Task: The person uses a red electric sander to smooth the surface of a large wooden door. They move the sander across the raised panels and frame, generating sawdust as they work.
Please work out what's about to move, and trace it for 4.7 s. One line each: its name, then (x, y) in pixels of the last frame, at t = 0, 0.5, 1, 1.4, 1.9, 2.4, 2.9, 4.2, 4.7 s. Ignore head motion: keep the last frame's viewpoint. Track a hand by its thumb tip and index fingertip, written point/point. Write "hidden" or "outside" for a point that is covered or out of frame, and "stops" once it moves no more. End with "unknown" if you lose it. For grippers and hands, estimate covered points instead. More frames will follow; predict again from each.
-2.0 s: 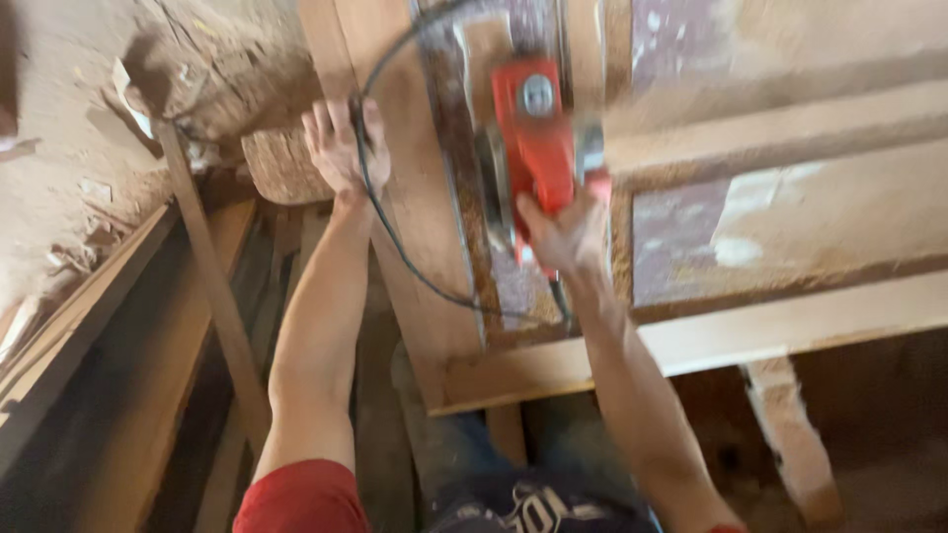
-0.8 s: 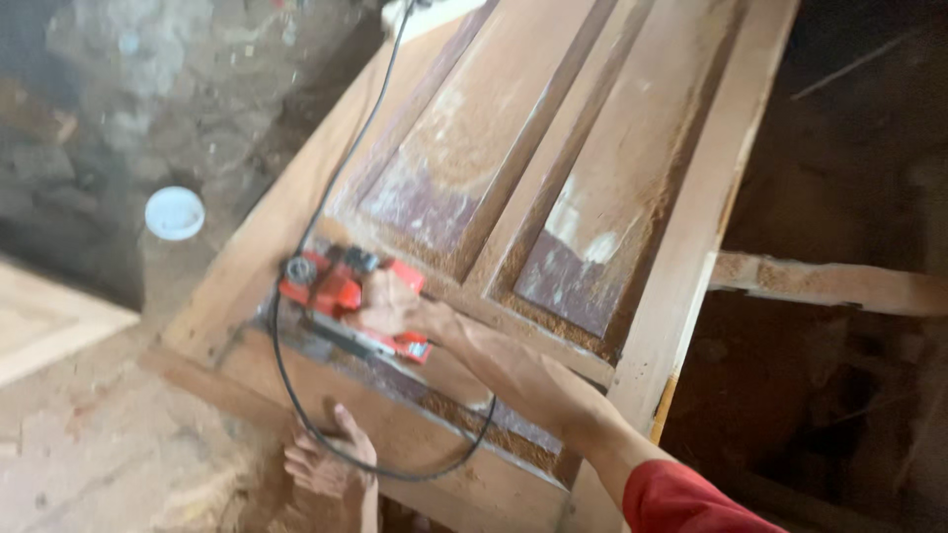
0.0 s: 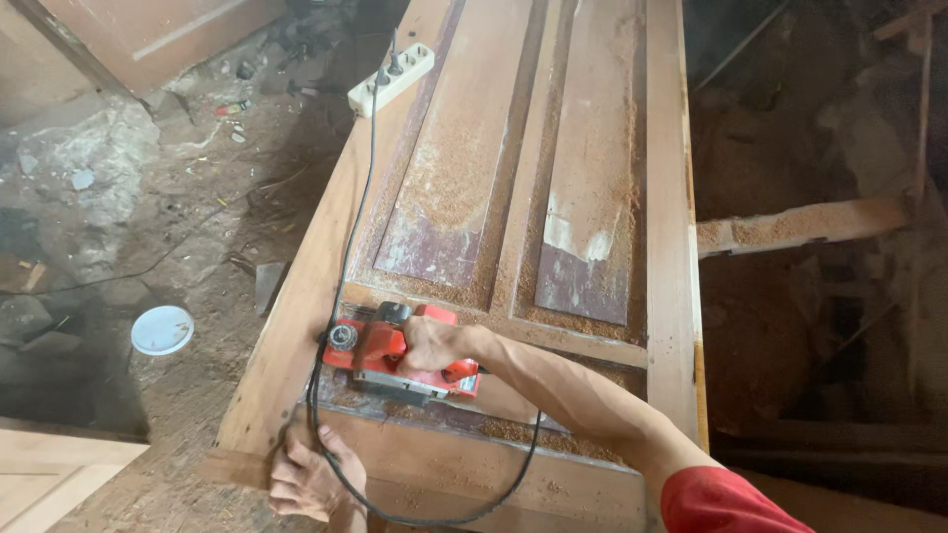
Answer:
red electric sander: (397, 352) (388, 358) (392, 360) (383, 356) (366, 363) (376, 364) (366, 383) (182, 140) (258, 4)
black power cord: (315, 437) (294, 462) (298, 463) (283, 461) (256, 439) (250, 427) (247, 439) (32, 43) (220, 14)
left hand: (329, 426)/(291, 431) (272, 405)/(243, 408) (268, 409)/(227, 409) (269, 411)/(226, 411) (263, 404)/(237, 421) (261, 402)/(235, 411) (253, 397)/(235, 406) (47, 23)/(60, 35) (231, 9)/(237, 13)
right hand: (407, 373)/(396, 363) (389, 365)/(391, 355) (397, 360)/(399, 355) (389, 367)/(389, 359) (363, 378)/(378, 377) (373, 382)/(384, 368) (359, 401)/(370, 386) (194, 122)/(210, 130) outside/(273, 7)

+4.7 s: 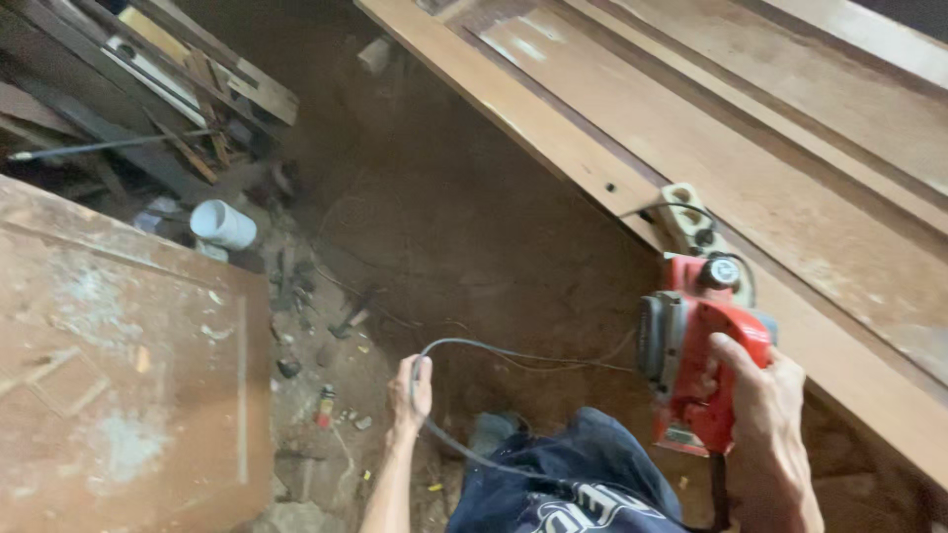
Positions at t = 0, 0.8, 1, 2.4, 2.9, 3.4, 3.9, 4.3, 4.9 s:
red electric sander: (704, 349) (410, 46) (380, 6) outside outside outside outside outside outside
black power cord: (416, 378) (381, 106) (356, 55) outside outside outside outside outside outside
left hand: (424, 362)/(419, 356) (299, 168)/(298, 171) (290, 133)/(289, 136) (356, 3)/(361, 10) outside outside outside outside outside
right hand: (719, 340)/(715, 334) (431, 18)/(432, 29) outside/(395, 1) outside outside outside outside outside outside

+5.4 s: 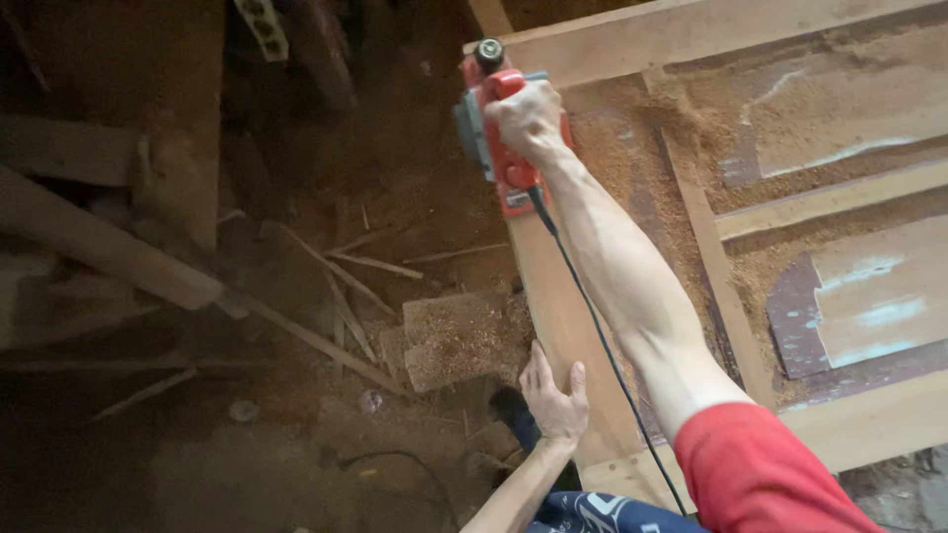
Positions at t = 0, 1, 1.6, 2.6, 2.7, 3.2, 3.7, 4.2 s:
red electric sander: (504, 127) outside (626, 435) (590, 316) (587, 310) (569, 227) (538, 134) (536, 118)
black power cord: (610, 355) outside outside (644, 440) (658, 483) (650, 404) (628, 341) (622, 333)
left hand: (580, 368)/(534, 345) (551, 333)/(530, 311) (542, 334)/(529, 313) (541, 339)/(531, 315) (538, 319)/(527, 298) (559, 307)/(523, 285) (588, 313)/(523, 286) (587, 313)/(523, 288)
right hand: (492, 109)/(501, 110) outside (629, 469)/(638, 451) (595, 329)/(600, 317) (593, 316)/(599, 307) (575, 228)/(582, 221) (541, 126)/(546, 128) (533, 108)/(540, 111)

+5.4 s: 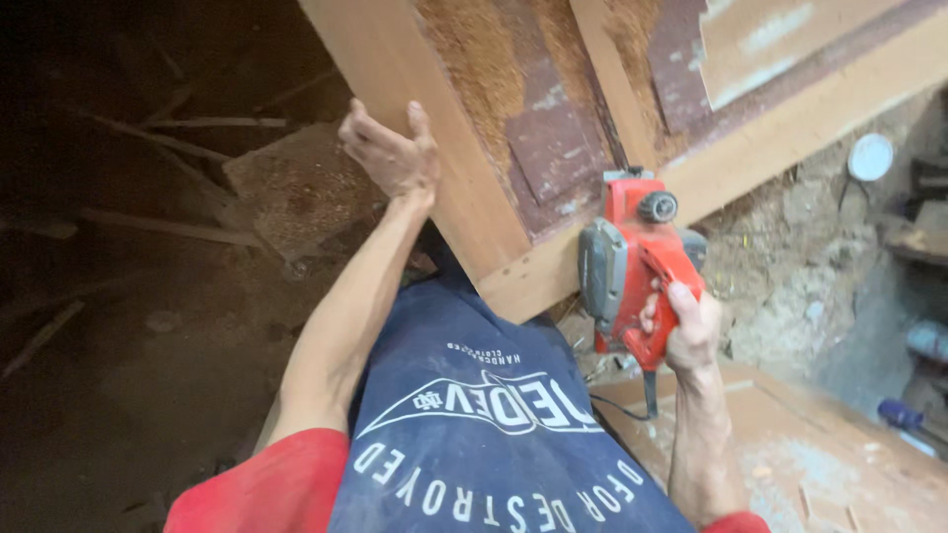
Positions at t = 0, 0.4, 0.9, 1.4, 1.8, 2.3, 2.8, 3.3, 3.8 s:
red electric sander: (640, 266) (567, 190) (522, 105) (494, 48) (474, 1) outside outside (572, 119) (555, 62)
black power cord: (640, 415) (620, 324) (602, 253) (592, 223) (591, 201) (585, 214) (597, 228) (634, 263) (630, 233)
right hand: (677, 281)/(654, 280) (595, 206)/(588, 220) (549, 99)/(548, 117) (512, 28)/(518, 60) outside outside outside (572, 144)/(582, 129) (553, 80)/(558, 62)

